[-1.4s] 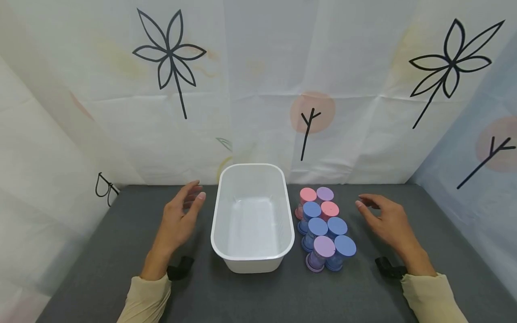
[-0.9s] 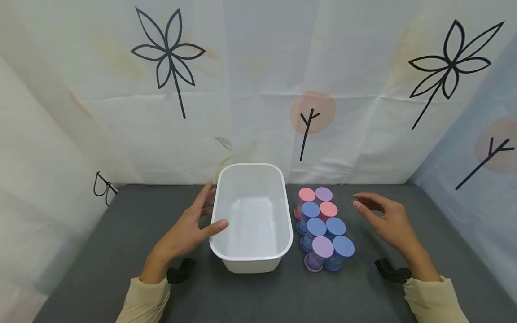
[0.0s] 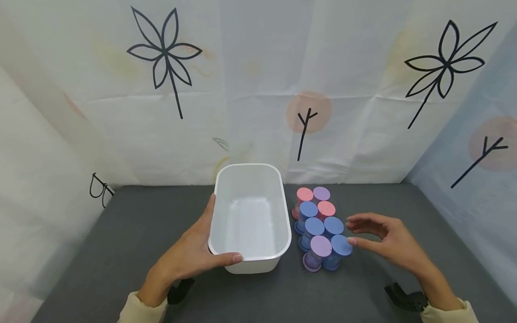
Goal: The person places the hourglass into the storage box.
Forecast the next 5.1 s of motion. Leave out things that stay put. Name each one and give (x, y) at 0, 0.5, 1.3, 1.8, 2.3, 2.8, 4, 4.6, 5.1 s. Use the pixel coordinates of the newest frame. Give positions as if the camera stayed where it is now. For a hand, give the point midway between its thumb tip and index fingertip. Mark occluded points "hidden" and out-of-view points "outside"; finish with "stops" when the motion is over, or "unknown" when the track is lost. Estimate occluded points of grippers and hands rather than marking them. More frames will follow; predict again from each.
blue hourglass: (337, 253) (337, 253) (337, 253) (350, 248) (361, 233) (320, 196) (237, 167) (235, 181) (240, 189)
right hand: (350, 232) (345, 249) (339, 249) (356, 246) (372, 226) (326, 187) (234, 153) (231, 169) (233, 178)

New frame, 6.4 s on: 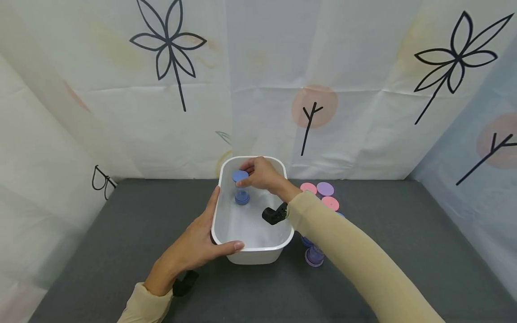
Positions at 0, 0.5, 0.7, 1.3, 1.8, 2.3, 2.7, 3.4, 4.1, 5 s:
right hand: (236, 179) (236, 180) (237, 180) (237, 174) (238, 162) (263, 170) (292, 191) (327, 215) (329, 240) (325, 245)

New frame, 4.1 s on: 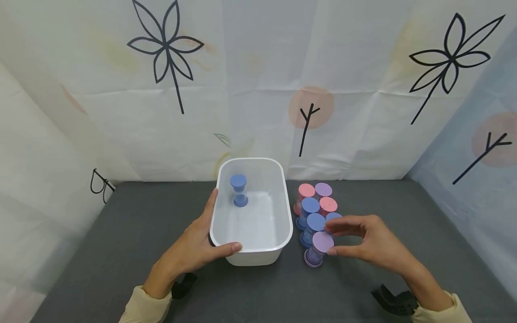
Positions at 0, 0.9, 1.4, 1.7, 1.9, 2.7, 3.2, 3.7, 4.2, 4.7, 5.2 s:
purple hourglass: (318, 249) (316, 251) (316, 252) (316, 252) (316, 253) (321, 243) (325, 209) (303, 180) (276, 159) (259, 161) (258, 166)
right hand: (327, 240) (323, 246) (322, 245) (321, 247) (319, 248) (325, 237) (331, 201) (306, 169) (278, 146) (259, 148) (257, 155)

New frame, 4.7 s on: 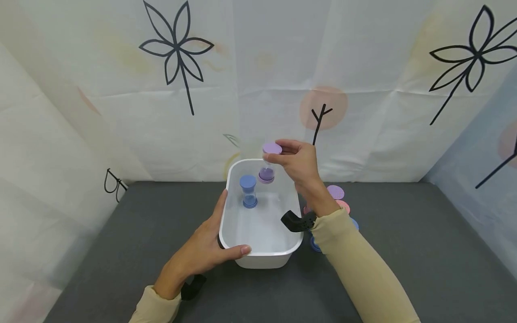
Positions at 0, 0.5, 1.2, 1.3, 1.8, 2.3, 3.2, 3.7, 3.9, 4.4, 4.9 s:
purple hourglass: (269, 163) (268, 168) (269, 173) (268, 175) (268, 182) (266, 185) (264, 191) stops
right hand: (269, 150) (267, 156) (266, 163) (265, 165) (263, 173) (262, 178) (262, 186) (263, 183) (263, 182) (262, 176) (266, 174)

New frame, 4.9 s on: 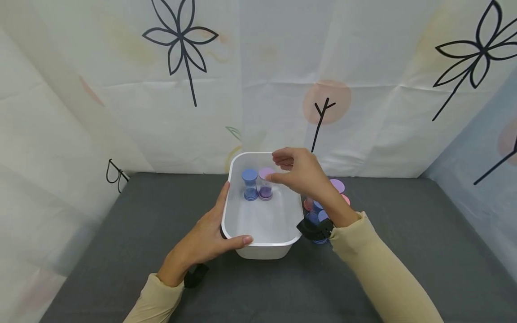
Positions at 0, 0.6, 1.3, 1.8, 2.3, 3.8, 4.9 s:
blue hourglass: (347, 222) (347, 222) (347, 222) (347, 222) (344, 226) (362, 220) (294, 178)
right hand: (268, 167) (314, 187) (352, 211) (351, 219) (347, 221) (368, 213) (300, 167)

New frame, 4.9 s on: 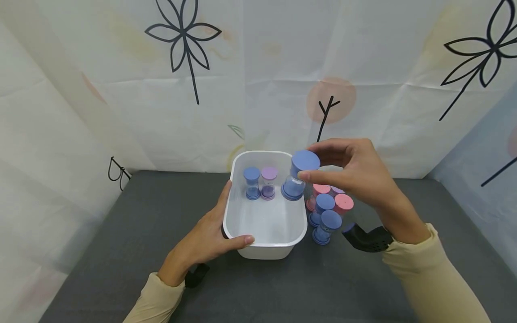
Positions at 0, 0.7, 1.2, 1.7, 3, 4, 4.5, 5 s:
blue hourglass: (300, 176) (253, 174) (250, 182) (252, 191) (253, 196) stops
right hand: (303, 166) (250, 164) (247, 171) (248, 182) (250, 190) (249, 192) (249, 190) (250, 177)

